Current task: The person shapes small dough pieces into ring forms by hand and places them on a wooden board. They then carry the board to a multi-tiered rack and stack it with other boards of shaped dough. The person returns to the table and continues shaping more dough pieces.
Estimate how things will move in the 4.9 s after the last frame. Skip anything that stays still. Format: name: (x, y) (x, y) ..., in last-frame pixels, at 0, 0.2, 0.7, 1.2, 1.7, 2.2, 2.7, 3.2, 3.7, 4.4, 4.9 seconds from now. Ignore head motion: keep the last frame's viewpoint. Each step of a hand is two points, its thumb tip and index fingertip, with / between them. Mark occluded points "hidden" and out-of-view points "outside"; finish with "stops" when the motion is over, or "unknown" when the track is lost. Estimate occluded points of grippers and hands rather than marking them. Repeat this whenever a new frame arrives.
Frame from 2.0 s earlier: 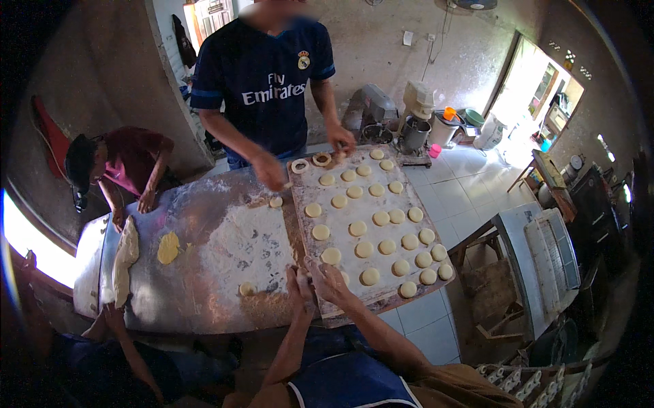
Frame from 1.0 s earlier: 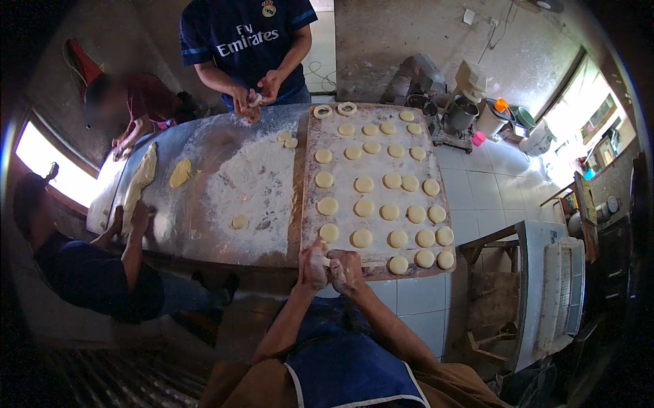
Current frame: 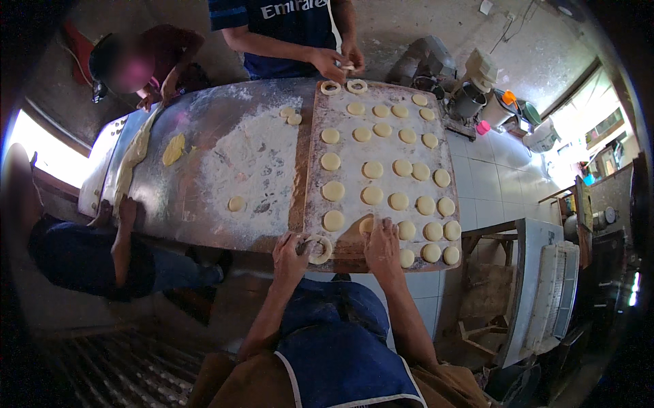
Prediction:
dough piece shaped into a ring: (368, 226) (364, 232) (272, 201) (257, 198) (266, 197) (295, 201) (310, 223) (321, 233) (322, 218) stops
round dough disc: (333, 220) (333, 219) (283, 214) (249, 211) stops
dough piece shaped into a ring: (372, 195) (372, 195) (372, 195) (372, 195) (372, 195) (372, 195) (372, 195) (372, 195) (372, 195) (289, 181) (258, 180)
round dough disc: (333, 191) (333, 191) (333, 191) (333, 191) (333, 191) (333, 191) (333, 191) (333, 191) (333, 191) (248, 184) (243, 185)
left hand: (312, 241)/(306, 230) (333, 221)/(329, 209) (252, 210)/(240, 197) (261, 204)/(263, 196) (257, 197)/(261, 188) (283, 190)/(288, 199) (294, 207)/(305, 209) (295, 214)/(307, 221) (314, 213)/(310, 205) (258, 186)/(251, 178) (255, 187)/(255, 180)
right hand: (366, 233)/(377, 217) (364, 239)/(373, 227) (282, 205)/(283, 193) (261, 203)/(270, 187) (289, 182)/(280, 196) (299, 196)/(297, 205) (311, 227)/(314, 225) (329, 221)/(322, 226) (362, 217)/(378, 192) (290, 187)/(291, 176) (265, 186)/(275, 175)

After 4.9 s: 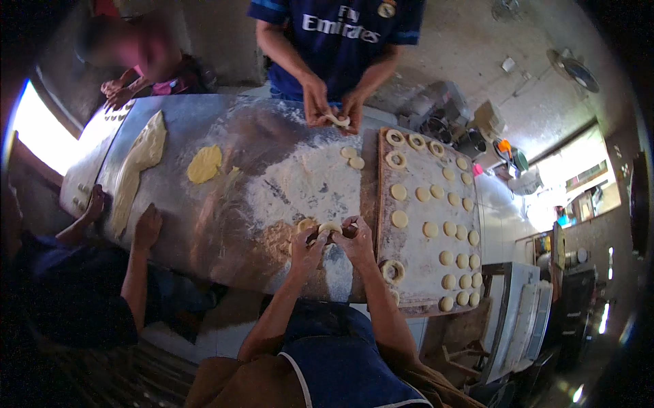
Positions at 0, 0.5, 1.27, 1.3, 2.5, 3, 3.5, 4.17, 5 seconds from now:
dough piece shaped into a ring: (329, 228) (348, 251) (375, 271) (377, 273) (412, 301) stops
dough piece shaped into a ring: (447, 303) (447, 303) (447, 303) (447, 303) (447, 303) (443, 301) (320, 235) (324, 248) (361, 257)
left hand: (326, 236)/(321, 226) (336, 255)/(333, 236) (364, 248)/(366, 255) (366, 248)/(366, 256) (399, 288)/(400, 275) (396, 289)/(394, 280) (297, 267)/(293, 263) (320, 248)/(321, 239) (337, 238)/(348, 240)
right hand: (332, 233)/(342, 223) (362, 230)/(346, 235) (384, 265)/(374, 266) (383, 266)/(374, 269) (428, 313)/(443, 299) (439, 304)/(444, 298) (322, 235)/(327, 225) (328, 256)/(335, 235) (372, 242)/(361, 259)

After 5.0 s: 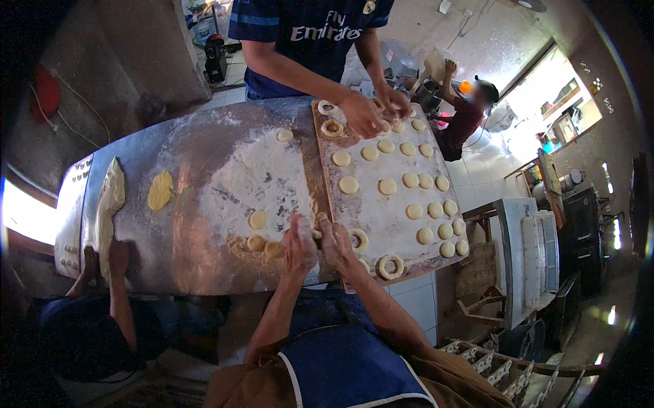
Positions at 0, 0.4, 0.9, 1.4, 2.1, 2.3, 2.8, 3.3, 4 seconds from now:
dough piece shaped into a ring: (315, 234) (341, 241) (369, 241) (387, 232) (381, 234) stops
dough piece shaped into a ring: (425, 236) (425, 236) (425, 236) (425, 236) (378, 228) (284, 209) (270, 224) (294, 235) (335, 229)
left hand: (288, 222)/(300, 221) (321, 228)/(331, 226) (351, 225)/(357, 225) (364, 222)/(356, 216) (301, 236)/(294, 232) (254, 251)/(250, 250) (266, 229)/(262, 219) (287, 242)/(280, 229) (313, 211)/(324, 219)
right hand: (319, 216)/(317, 236) (352, 227)/(344, 238) (376, 231)/(370, 241) (398, 239)/(406, 221) (373, 230)/(373, 222) (285, 213)/(285, 201) (277, 223)/(279, 213) (305, 217)/(297, 216) (344, 213)/(333, 226)

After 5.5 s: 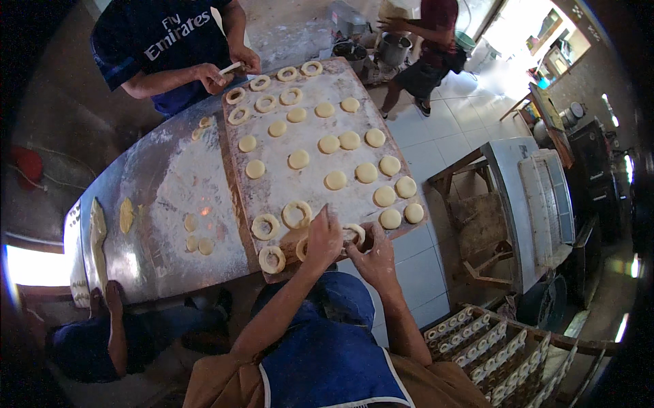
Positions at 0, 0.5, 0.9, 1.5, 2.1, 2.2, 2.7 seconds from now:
dough piece shaped into a ring: (390, 218) (390, 218) (362, 225) (229, 212) (206, 234) (209, 237) (226, 226)
round dough disc: (335, 181) (335, 181) (333, 190) (198, 235) (196, 229) stops
left hand: (337, 219)/(331, 211) (338, 207)/(333, 196) (331, 196)/(324, 184) (206, 231)/(198, 223) (206, 234)/(199, 218) (209, 242)/(201, 222) (215, 217)/(220, 216)
right hand: (351, 247)/(359, 237) (386, 223)/(396, 207) (355, 232)/(360, 218) (234, 211)/(236, 201) (210, 234)/(208, 218) (211, 224)/(211, 216) (231, 207)/(235, 223)

